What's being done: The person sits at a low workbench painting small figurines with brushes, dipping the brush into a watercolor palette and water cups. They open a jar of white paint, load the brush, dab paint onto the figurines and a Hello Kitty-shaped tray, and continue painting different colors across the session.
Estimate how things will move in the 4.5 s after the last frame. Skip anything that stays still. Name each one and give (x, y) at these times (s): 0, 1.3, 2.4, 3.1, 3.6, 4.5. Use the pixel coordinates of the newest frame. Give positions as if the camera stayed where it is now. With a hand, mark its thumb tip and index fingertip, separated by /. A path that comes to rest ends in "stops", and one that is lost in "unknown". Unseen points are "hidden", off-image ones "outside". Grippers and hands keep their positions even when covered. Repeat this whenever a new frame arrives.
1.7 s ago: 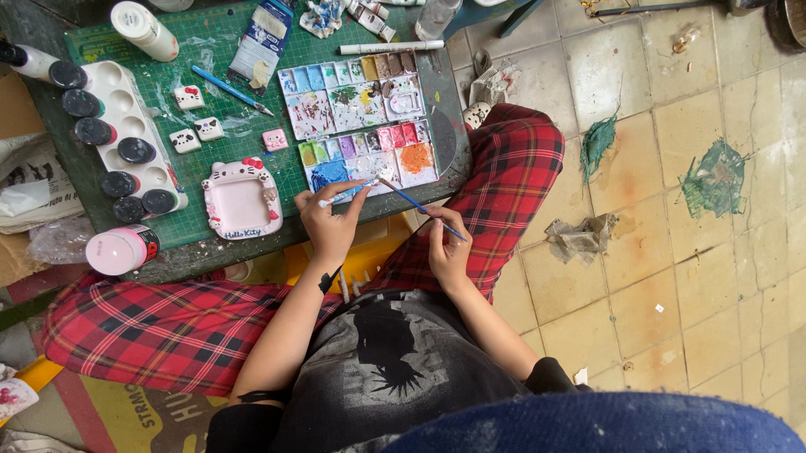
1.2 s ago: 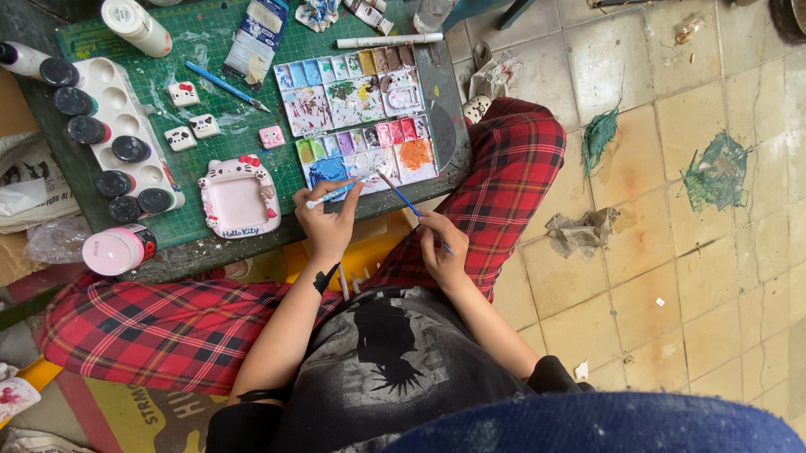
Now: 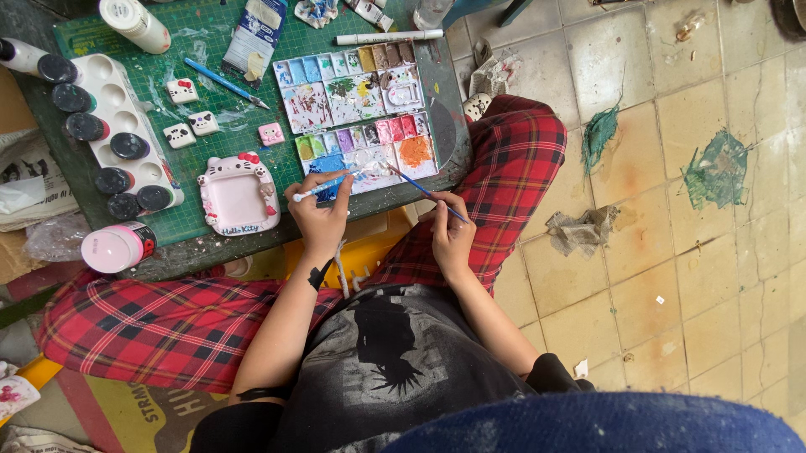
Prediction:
light blue sculpting tool with white tips: (326, 185) (346, 193) (345, 208) (326, 190) stops
left hand: (350, 180)/(343, 180) (359, 185)/(356, 184) (360, 192)/(363, 194) (350, 180)/(341, 177) (347, 177)/(337, 174) (352, 181)/(345, 175)
right hand: (441, 202)/(434, 194) (443, 213)/(439, 205) (444, 214)/(438, 208) (449, 197)/(442, 191) (448, 200)/(443, 191) (454, 205)/(452, 199)

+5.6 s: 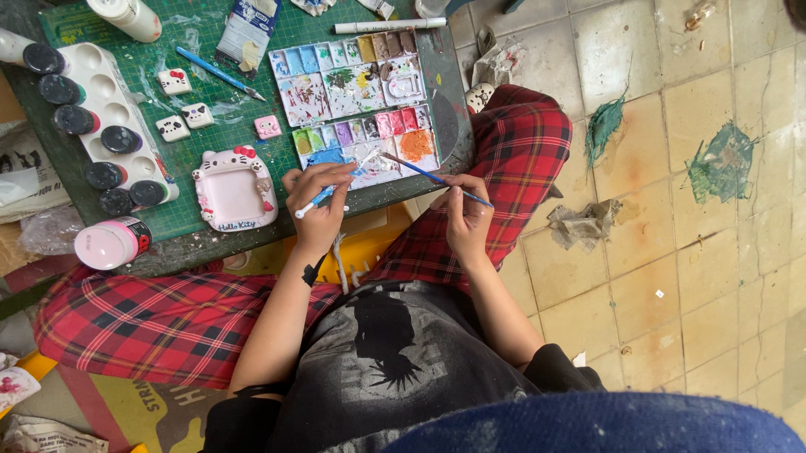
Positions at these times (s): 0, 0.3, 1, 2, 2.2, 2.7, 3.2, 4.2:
light blue sculpting tool with white tips: (332, 187) (298, 161) (305, 86) (362, 91) stops
left hand: (350, 176)/(345, 180) (328, 157)/(318, 154) (307, 102)/(303, 89) (346, 106)/(342, 84) (317, 149)/(307, 129) (313, 184)/(305, 171) (230, 178)/(215, 164) (269, 177)/(258, 165)

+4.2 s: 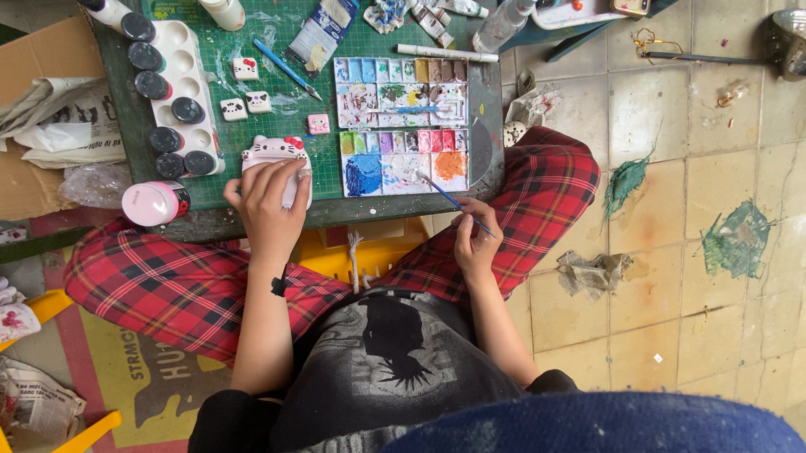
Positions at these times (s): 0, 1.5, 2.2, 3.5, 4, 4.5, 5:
dark blue paintbrush: (455, 203) (457, 210) (470, 194) (462, 204) (493, 165) (482, 165) (487, 166)
left hand: (308, 176)/(300, 164) (306, 177)/(298, 164) (313, 179)/(307, 167) (349, 193)/(347, 184) (214, 158)/(201, 145) (185, 138)/(166, 106) (179, 68)/(141, 31)
right hand: (471, 215)/(467, 211) (467, 217)/(465, 213) (487, 201)/(482, 197) (475, 217)/(474, 211) (505, 165)/(504, 168) (500, 165)/(480, 149) (499, 170)/(477, 168)

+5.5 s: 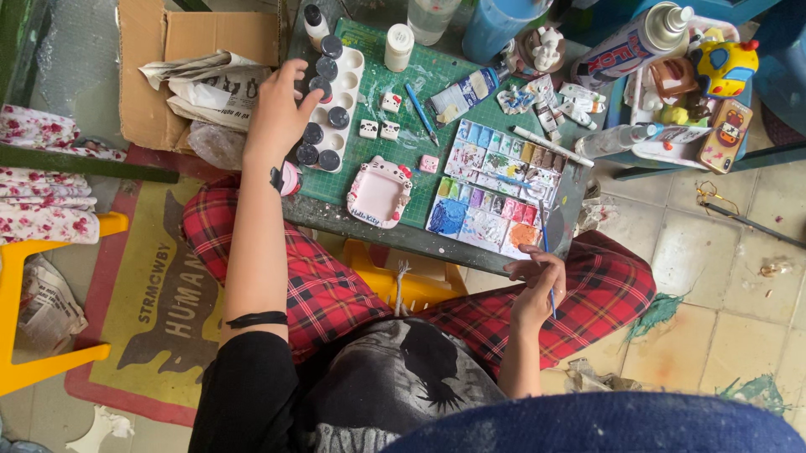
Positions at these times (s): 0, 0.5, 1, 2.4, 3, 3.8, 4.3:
dark blue paintbrush: (548, 260) (544, 252) (545, 256) (582, 283) (527, 273) (517, 277) (525, 284)
left hand: (322, 102)/(308, 72) (315, 148)/(309, 118) (312, 169)/(323, 145) (406, 221)/(408, 206) (393, 216)/(393, 204) (372, 205)/(371, 198) (365, 203)/(364, 194)
right hand: (557, 266)/(536, 258) (553, 258)/(531, 252) (553, 262)/(532, 256) (589, 284)/(580, 268) (526, 273)/(522, 268) (521, 280)/(518, 273) (521, 283)/(519, 276)

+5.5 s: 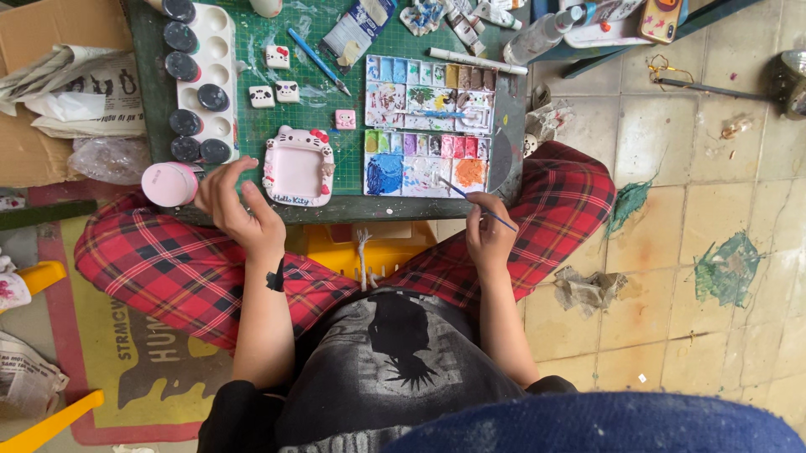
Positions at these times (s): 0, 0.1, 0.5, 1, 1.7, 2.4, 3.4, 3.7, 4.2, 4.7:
dark blue paintbrush: (477, 204) (481, 205) (482, 203) (486, 196) (484, 195) (485, 198) (482, 199) (487, 205) (483, 209) (509, 201)
pink Hello Kitty tray: (298, 167) (298, 167) (298, 167) (298, 167) (299, 165) (315, 182) (310, 175) (294, 175) (285, 175) (279, 172)
left hand: (251, 175)/(249, 160) (244, 172)/(242, 158) (282, 190)/(293, 175) (302, 198)/(301, 185) (334, 191)/(264, 150) (351, 206)/(291, 199) (343, 197)/(283, 184) (331, 197)/(261, 175) (319, 196)/(253, 167) (312, 189)/(247, 163)
right hand: (476, 205)/(473, 200) (480, 205)/(475, 199) (484, 201)/(479, 195) (488, 195)/(483, 190) (487, 195)/(482, 189) (484, 195)/(480, 190) (485, 197)/(480, 193) (485, 201)/(481, 197) (486, 206)/(482, 202) (521, 203)/(519, 198)

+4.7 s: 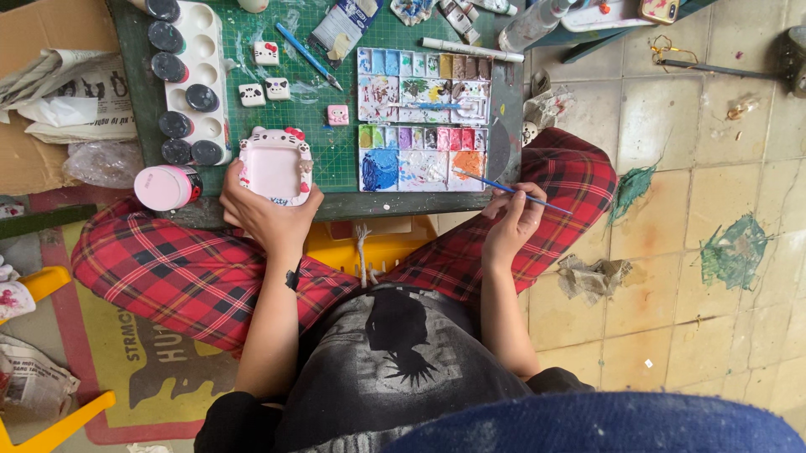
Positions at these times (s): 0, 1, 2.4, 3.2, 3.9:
dark blue paintbrush: (510, 190) (516, 184) (497, 179) stops
left hand: (309, 185)/(242, 161) (286, 167)/(242, 151) (407, 204)/(403, 200) stops
right hand: (522, 192)/(519, 186) (527, 185)/(528, 180) (502, 173)/(502, 170) (506, 176)/(502, 176) (501, 173)/(497, 174)

